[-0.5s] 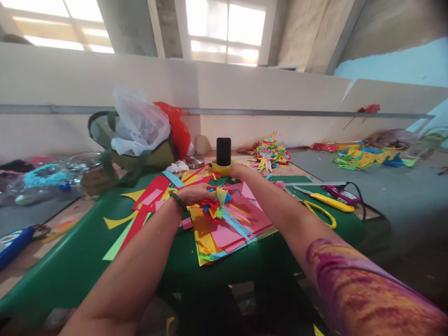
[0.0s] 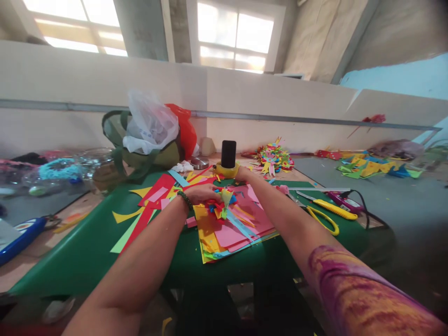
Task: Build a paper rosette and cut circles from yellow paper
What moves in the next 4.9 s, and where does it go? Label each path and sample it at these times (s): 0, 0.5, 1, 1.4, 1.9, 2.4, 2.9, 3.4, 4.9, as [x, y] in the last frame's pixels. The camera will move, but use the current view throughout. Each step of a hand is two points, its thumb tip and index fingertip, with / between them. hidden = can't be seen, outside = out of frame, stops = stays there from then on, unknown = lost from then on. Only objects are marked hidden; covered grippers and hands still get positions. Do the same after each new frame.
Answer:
multicolored paper rosette: [223, 203] [223, 195] [227, 196] [228, 195] [227, 194] [230, 196] [233, 201] [239, 178] [239, 179]
left hand: [221, 203]/[224, 202] [223, 198]/[221, 194] [226, 199]/[224, 197] [228, 198]/[227, 195] [228, 198]/[230, 196] [230, 199]/[233, 196] [234, 204]/[236, 198] [244, 188]/[238, 183] [239, 190]/[234, 190]

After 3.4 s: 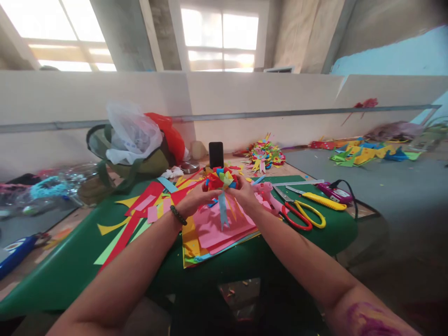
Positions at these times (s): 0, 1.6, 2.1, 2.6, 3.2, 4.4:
multicolored paper rosette: [221, 180] [224, 185] [150, 155] [186, 166] [206, 173] [219, 166]
left hand: [223, 190]/[221, 185] [219, 193]/[214, 193] [156, 157]/[155, 159] [182, 170]/[182, 166] [201, 178]/[199, 173] [197, 180]/[200, 171]

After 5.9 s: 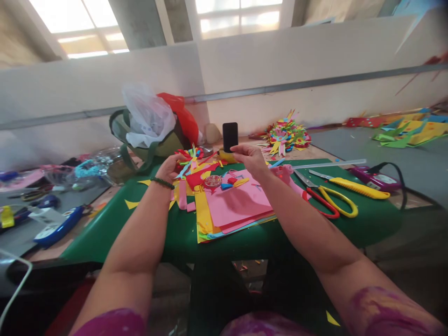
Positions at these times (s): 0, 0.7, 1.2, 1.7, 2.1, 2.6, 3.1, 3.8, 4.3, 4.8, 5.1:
multicolored paper rosette: [191, 160] [180, 181] stops
small yellow paper scrap: [228, 157] [224, 155] [225, 156] [221, 158] [224, 157] [227, 155] [241, 180] stops
left hand: [188, 160]/[186, 155] [187, 165]/[179, 167] [219, 159]/[223, 157] [224, 162]/[226, 159] [216, 157]/[217, 153] [214, 156]/[212, 168] [235, 190]/[231, 190] [230, 177]/[227, 181] [227, 176]/[224, 183] [224, 174]/[222, 181] [232, 173]/[227, 182]
right hand: [232, 155]/[230, 149] [228, 161]/[228, 156] [224, 159]/[224, 152] [219, 163]/[225, 157] [214, 170]/[214, 162] [233, 144]/[230, 156] [281, 184]/[294, 190] [283, 193]/[291, 193] [264, 164]/[263, 162] unknown

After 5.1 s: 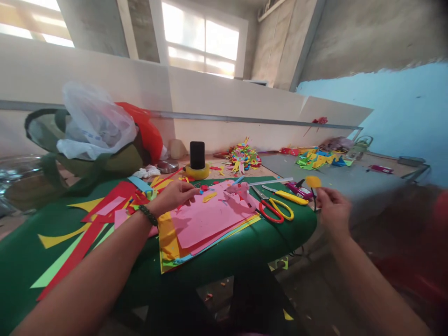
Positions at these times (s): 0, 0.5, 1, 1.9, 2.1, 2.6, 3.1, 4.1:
yellow serrated paper circle: [312, 182] [208, 208] [207, 202] [203, 198] [211, 203] [216, 210] [208, 199] [191, 186]
left hand: [201, 190]/[195, 200] [211, 208]/[207, 211] [208, 204]/[203, 204] [202, 194]/[197, 197] [207, 202]/[205, 203] [212, 210]/[210, 211] [208, 201]/[202, 203] [192, 190]/[185, 190]
right hand: [308, 186]/[309, 191] [221, 214]/[212, 215] [205, 204]/[209, 194] [212, 199]/[210, 195] [219, 203]/[213, 198] [219, 191]/[218, 189] [210, 202]/[210, 191] [241, 196]/[246, 196]

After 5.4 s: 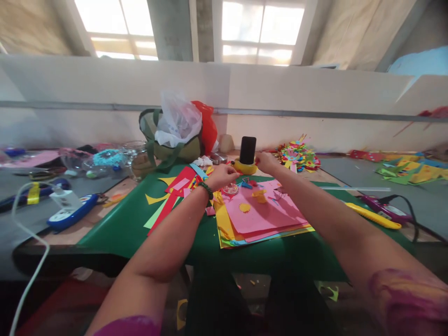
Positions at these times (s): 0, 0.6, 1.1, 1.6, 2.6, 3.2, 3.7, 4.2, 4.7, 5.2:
red and yellow scissors: [345, 214] [345, 214] [345, 214] [332, 214] [333, 242] [309, 236] [307, 236] [308, 236] [311, 237] [311, 238]
small red paper piece: [257, 161] [250, 175] [252, 176] [253, 171] [266, 181] [271, 191] stops
left hand: [240, 176]/[238, 180] [251, 178]/[245, 176] [255, 179]/[246, 174] [259, 176]/[249, 172] [272, 185]/[263, 184] [277, 193]/[270, 195] [276, 194]/[269, 195] [276, 194]/[270, 195] [274, 196]/[270, 198] [274, 198]/[268, 199]
right hand: [251, 165]/[250, 164] [251, 181]/[251, 171] [250, 180]/[248, 178] [336, 217]/[338, 214] [343, 271]/[304, 228] [306, 257]/[282, 226] [311, 259]/[280, 225] [315, 264]/[282, 231] [319, 266]/[284, 232] [324, 269]/[287, 237]

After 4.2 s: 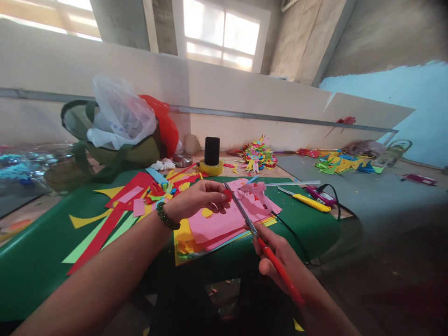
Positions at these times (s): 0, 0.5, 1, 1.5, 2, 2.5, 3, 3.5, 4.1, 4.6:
red and yellow scissors: [259, 239] [262, 240] [263, 240] [266, 241] stops
right hand: [264, 269]/[241, 234] [267, 271]/[243, 235] [272, 272]/[246, 240] [276, 273]/[247, 239] [276, 270]/[247, 241] [282, 273]/[246, 240] [279, 263]/[246, 244] [279, 266]/[247, 246] [277, 266]/[249, 248] [274, 264]/[250, 248]

